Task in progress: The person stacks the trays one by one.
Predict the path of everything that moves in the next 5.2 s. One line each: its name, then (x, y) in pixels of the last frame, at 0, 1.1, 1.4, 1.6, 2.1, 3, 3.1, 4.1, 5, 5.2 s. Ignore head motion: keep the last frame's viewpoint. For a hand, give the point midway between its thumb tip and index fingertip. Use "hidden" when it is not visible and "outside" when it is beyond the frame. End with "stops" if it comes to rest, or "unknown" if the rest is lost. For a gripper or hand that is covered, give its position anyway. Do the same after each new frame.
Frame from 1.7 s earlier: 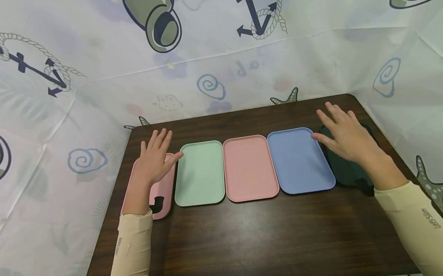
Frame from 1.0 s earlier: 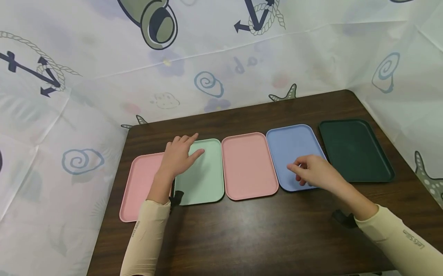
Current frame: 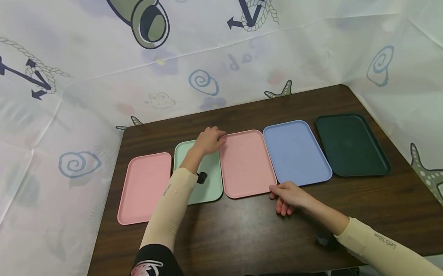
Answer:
pink tray: (247, 164) (246, 155) (246, 150) (246, 147) (247, 141) (255, 136) stops
left hand: (220, 137) (215, 133) (214, 129) (214, 127) (212, 122) (212, 122) (212, 123) (275, 178) (270, 177) (264, 181)
right hand: (264, 193) (261, 184) (259, 178) (259, 174) (257, 169) (256, 171) (261, 172) (315, 147) (317, 155) (311, 157)

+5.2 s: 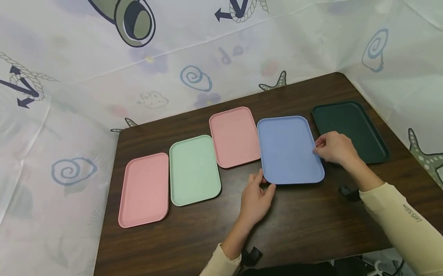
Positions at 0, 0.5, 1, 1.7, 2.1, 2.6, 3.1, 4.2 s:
blue tray: (290, 150) (255, 160) (246, 156) (240, 144) (239, 140) (239, 137) (240, 137) (231, 138)
left hand: (261, 176) (231, 191) (224, 185) (218, 172) (217, 168) (217, 164) (213, 163) (168, 200)
right hand: (308, 150) (273, 157) (262, 150) (254, 138) (253, 134) (253, 132) (253, 134) (212, 176)

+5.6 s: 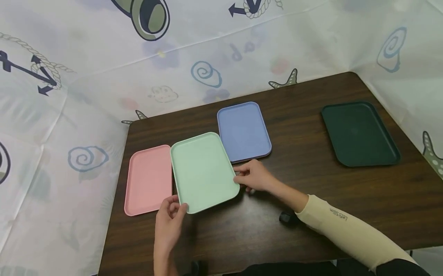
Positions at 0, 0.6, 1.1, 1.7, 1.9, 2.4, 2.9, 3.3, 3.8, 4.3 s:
mint green tray: (204, 172) (251, 174) (253, 169) (250, 155) (248, 150) (246, 138) (244, 132) stops
left hand: (178, 200) (224, 202) (225, 194) (221, 180) (220, 175) (219, 161) (216, 153) stops
right hand: (228, 174) (275, 181) (276, 176) (272, 163) (270, 158) (267, 147) (263, 139) stops

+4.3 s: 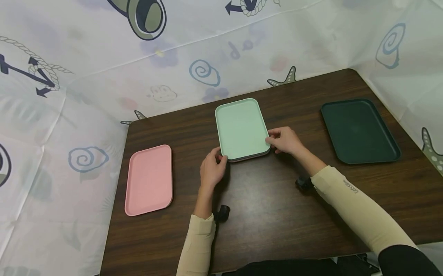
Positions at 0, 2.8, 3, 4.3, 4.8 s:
mint green tray: (242, 129) (242, 108) stops
dark green tray: (360, 131) (358, 137) (350, 138) (253, 168) (251, 166)
left hand: (218, 152) (323, 153) (313, 155) (224, 198) (222, 193)

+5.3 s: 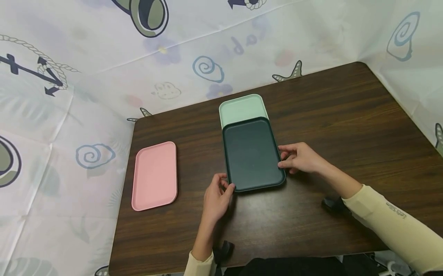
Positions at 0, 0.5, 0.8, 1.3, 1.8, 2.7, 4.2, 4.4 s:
dark green tray: (253, 154) (253, 147) (251, 143) (250, 137) (249, 130) (247, 126) stops
left hand: (225, 179) (225, 172) (224, 167) (223, 160) (222, 152) (221, 146) (195, 174) (153, 188)
right hand: (273, 156) (272, 149) (271, 145) (268, 137) (267, 130) (264, 124) (227, 147) (202, 174)

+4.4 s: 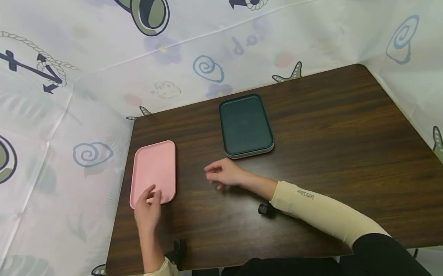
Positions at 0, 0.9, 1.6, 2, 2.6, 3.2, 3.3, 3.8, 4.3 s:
pink tray: (154, 174) (154, 174) (160, 177) (165, 170) (211, 152) (249, 157) (249, 157) (251, 152) (251, 144)
left hand: (152, 187) (127, 199) (138, 202) (148, 199) (189, 182) (221, 182) (222, 182) (222, 174) (223, 166)
right hand: (201, 173) (171, 190) (180, 180) (188, 171) (236, 165) (274, 175) (275, 175) (275, 169) (275, 161)

